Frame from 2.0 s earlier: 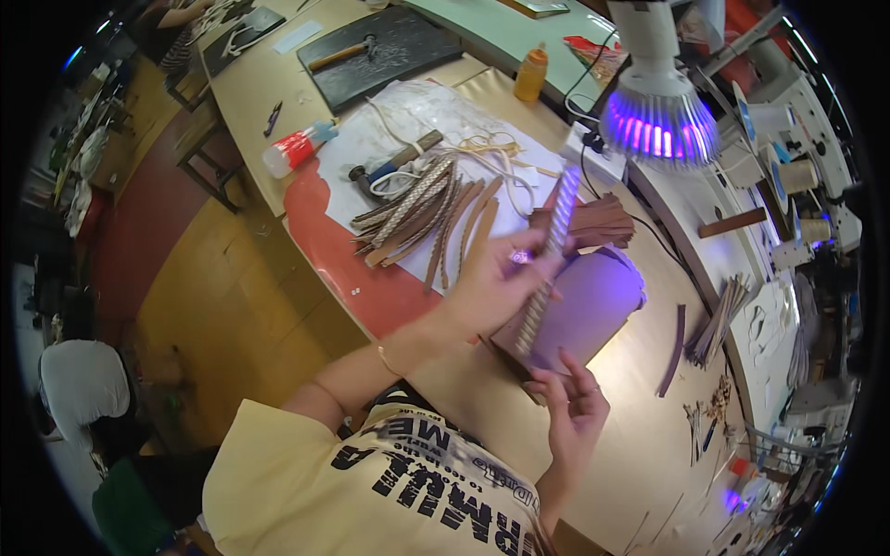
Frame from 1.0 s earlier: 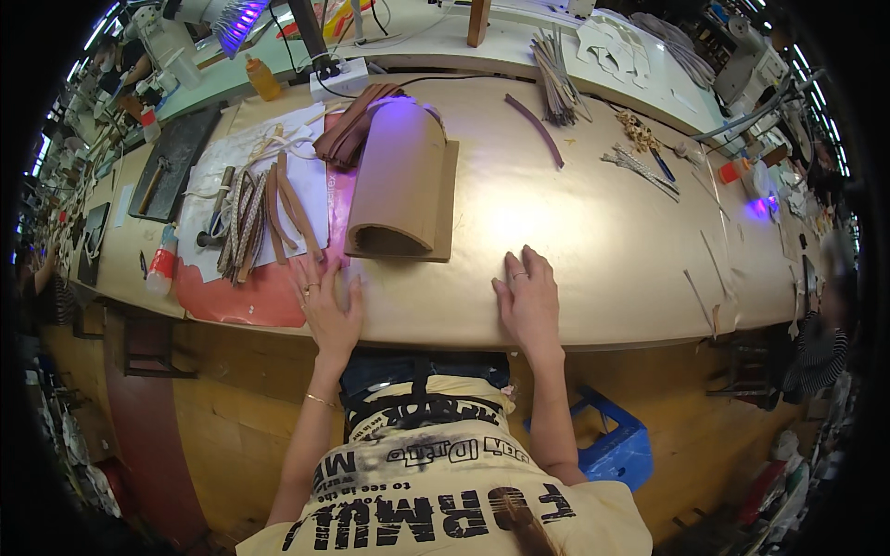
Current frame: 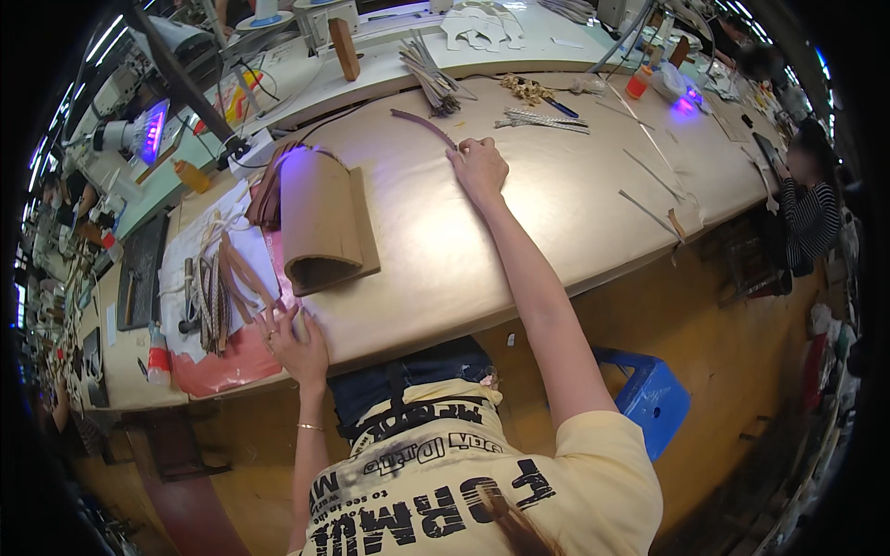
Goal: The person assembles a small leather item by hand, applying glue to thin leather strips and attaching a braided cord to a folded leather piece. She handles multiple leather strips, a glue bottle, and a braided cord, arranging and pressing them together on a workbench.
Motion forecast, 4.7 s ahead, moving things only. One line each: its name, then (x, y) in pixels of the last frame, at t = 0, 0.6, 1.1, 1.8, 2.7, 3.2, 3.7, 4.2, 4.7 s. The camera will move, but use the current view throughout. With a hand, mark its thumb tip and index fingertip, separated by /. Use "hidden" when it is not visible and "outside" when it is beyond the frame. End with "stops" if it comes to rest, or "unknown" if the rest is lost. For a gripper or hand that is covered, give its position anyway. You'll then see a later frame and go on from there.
braided strip with brown leather back: (427, 126) (415, 140) (405, 198) (405, 198) (405, 198) (380, 184) (339, 267) (364, 321) (302, 183)
flat brown leather strip: (676, 224) (676, 224) (676, 224) (684, 174) (405, 133) (405, 147) stops
left hand: (305, 317)/(293, 308) (301, 277)/(288, 258) (413, 257)/(406, 215) (399, 259)/(401, 214) (367, 145)/(364, 141) (308, 167)/(302, 147) (298, 209)/(294, 195) (408, 327)/(415, 307) (311, 214)/(304, 181)
right hand: (448, 154)/(465, 145) (441, 161)/(448, 166) (513, 192)/(525, 194) (702, 172)/(695, 175) (448, 122)/(446, 129) (395, 200)/(396, 187) (392, 184)/(385, 192) (440, 233)/(443, 236) (351, 207)/(353, 194)

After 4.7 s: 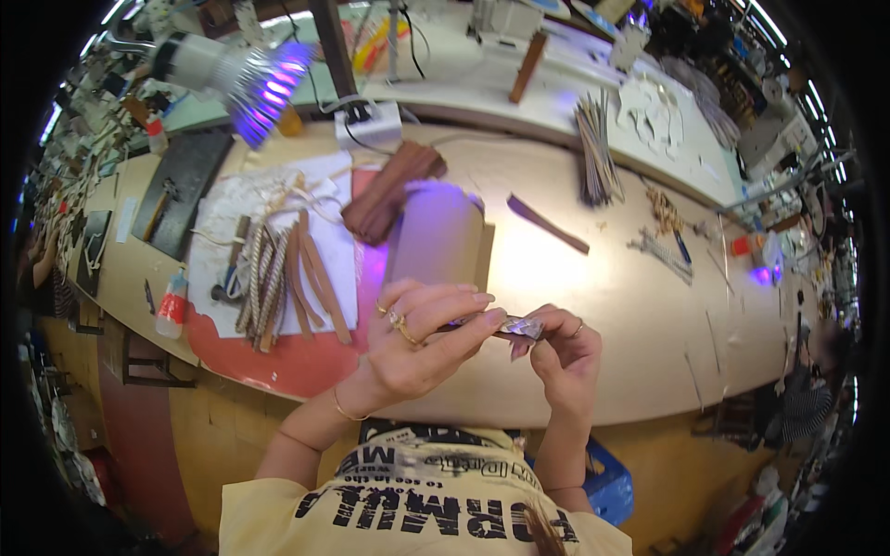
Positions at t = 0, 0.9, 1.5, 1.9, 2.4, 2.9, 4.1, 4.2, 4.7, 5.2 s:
braided strip with brown leather back: (501, 325) (437, 188) (444, 201) (426, 206) (445, 192) (421, 182) (333, 180) (328, 181) (314, 210) (332, 213)
flat brown leather strip: hidden hidden hidden hidden hidden hidden (363, 161) (361, 161) (378, 144) (408, 147)
left hand: (474, 331)/(497, 313) (440, 223)/(433, 176) (441, 225)/(457, 228) (433, 228)/(446, 231) (437, 226)/(454, 225) (399, 240)/(413, 220) (344, 211)/(333, 167) (345, 208)/(338, 168) (337, 220)/(323, 186) (339, 226)/(352, 210)
right hand: (521, 347)/(524, 326) (473, 213)/(470, 204) (517, 150)/(492, 148) (452, 167)/(456, 155) (483, 134)/(481, 135) (468, 132)/(463, 134) (361, 198)/(348, 176) (359, 203)/(343, 178) (375, 209)/(338, 191) (389, 212)/(357, 189)

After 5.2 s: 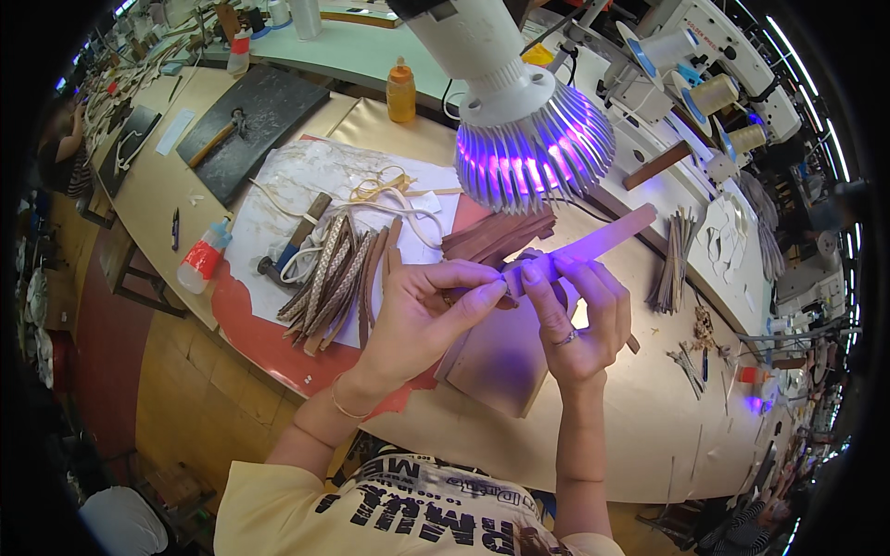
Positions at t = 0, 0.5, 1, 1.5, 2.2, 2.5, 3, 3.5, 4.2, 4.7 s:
braided strip with brown leather back: (503, 289) (510, 290) (526, 291) (526, 288) (526, 288) (527, 286) (526, 274) (533, 293) (545, 333) (550, 387)
flat brown leather strip: (590, 246) (560, 242) (536, 236) (531, 238) (530, 238) (534, 237) (534, 241) (573, 275) (594, 279) (602, 367)
left hand: (490, 294)/(506, 280) (501, 292)/(508, 278) (515, 294)/(518, 283) (514, 293)/(518, 281) (515, 292)/(518, 281) (514, 288)/(519, 277) (517, 279)/(521, 265) (520, 291)/(527, 283) (526, 340)/(533, 327) (565, 407)/(568, 367)
right hand: (531, 290)/(526, 266) (523, 302)/(534, 279) (524, 306)/(540, 285) (525, 305)/(540, 283) (528, 310)/(539, 283) (527, 308)/(540, 280) (529, 295)/(539, 271) (558, 298)/(545, 291) (559, 328)/(568, 328) (561, 397)/(566, 389)

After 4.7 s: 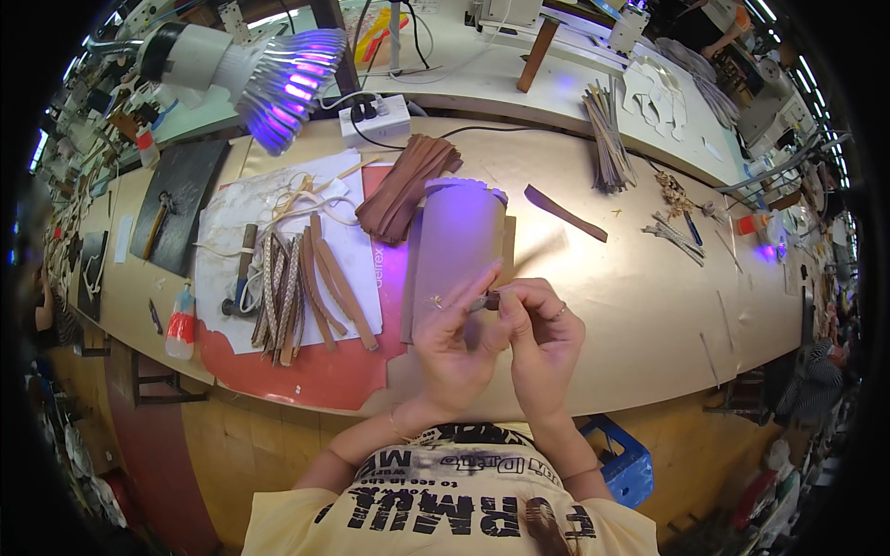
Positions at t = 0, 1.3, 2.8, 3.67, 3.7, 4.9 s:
braided strip with brown leather back: (483, 300) (475, 297) (463, 275) (431, 265) (431, 263) (410, 219)
flat brown leather strip: (531, 259) (520, 316) (498, 324) (502, 311) (501, 311) (485, 295)
left hand: (507, 314)/(494, 272) (473, 303)/(492, 277) (455, 274)/(475, 256) (430, 265)/(465, 266) (418, 258)/(454, 258) (446, 250)/(442, 219)
right hand: (500, 306)/(503, 295) (519, 340)/(526, 311) (484, 335)/(498, 322) (493, 336)/(496, 340) (498, 337)/(500, 342) (471, 296)/(481, 299)

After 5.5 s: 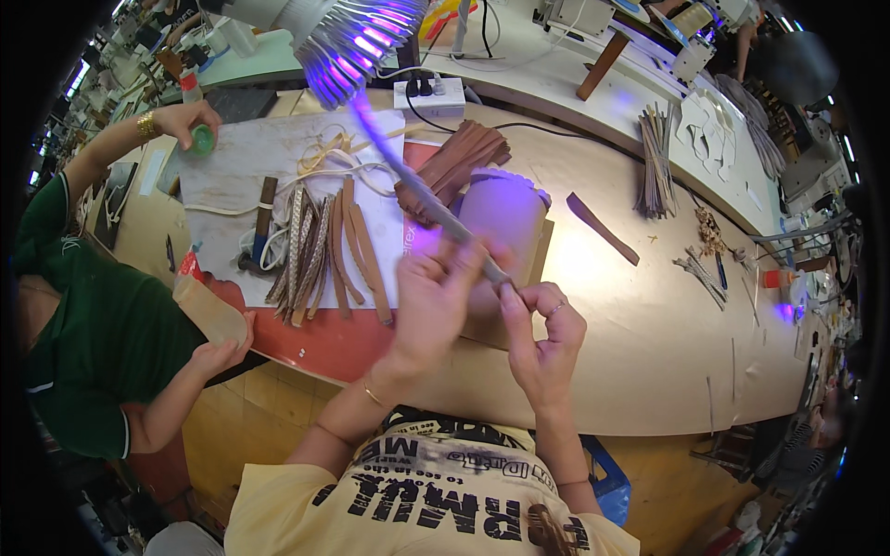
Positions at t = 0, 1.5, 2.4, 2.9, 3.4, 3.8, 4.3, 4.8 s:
braided strip with brown leather back: (432, 203) (604, 278) hidden hidden hidden hidden hidden hidden
pile of braided leather strips: (307, 254) (309, 229) stops
crumpled white cloth: hidden (243, 209) (250, 220) (295, 196) (277, 160) (329, 167) (268, 158) (315, 164)
thin rubber bands: hidden hidden hidden (342, 142) (343, 148) (343, 152) (344, 158) (363, 145)
left hand: (465, 230)/(478, 221) (325, 192)/(279, 185) (288, 192)/(288, 188) (292, 200)/(290, 199) (260, 139)/(266, 142) (324, 162)/(313, 158) (241, 137)/(267, 132) (294, 118)/(311, 130)
right hand: (515, 297)/(517, 306) (607, 285)/(621, 281) (343, 130)/(353, 120) (372, 183)/(386, 175) (375, 182)/(396, 176) (374, 165)/(383, 160) (346, 157)/(355, 150) (362, 147)/(371, 140)

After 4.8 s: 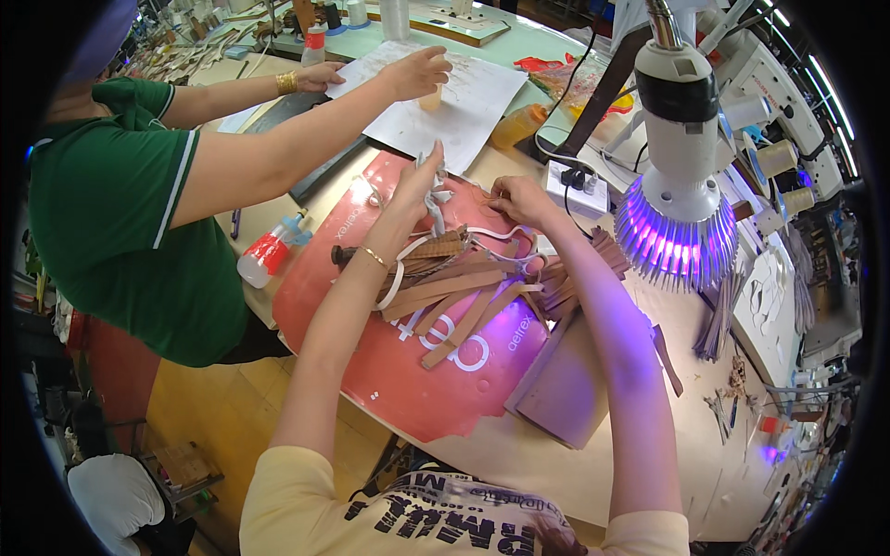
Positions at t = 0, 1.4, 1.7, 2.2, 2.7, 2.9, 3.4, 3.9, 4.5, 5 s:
crumpled white cloth: (437, 199) (476, 205) stops
thin rubber bands: (492, 203) (637, 294) (671, 331) (566, 259) (525, 253) (543, 246) (677, 300) (738, 211) (733, 202) hidden
narrow tan strip with looped end: (530, 297) (530, 297) (530, 297) (530, 297) (530, 297) (530, 297) (533, 309) (558, 337) (563, 346) (585, 423)
left hand: (436, 142)/(444, 162) (537, 139)/(524, 109) (531, 141)/(505, 95) (501, 234)/(505, 202) (513, 297)/(506, 242) (510, 297)/(503, 242) (515, 294)/(524, 284) (526, 313)/(532, 308) (535, 323)/(544, 314) (582, 401)/(590, 399)
right hand: (489, 203)/(498, 199) (641, 294)/(644, 299) (678, 334)/(678, 339) (577, 260)/(577, 251) (519, 258)/(533, 259) (547, 230)/(549, 250) (676, 293)/(680, 292) (732, 215)/(740, 199) (739, 194)/(739, 191) (729, 217)/(729, 216)

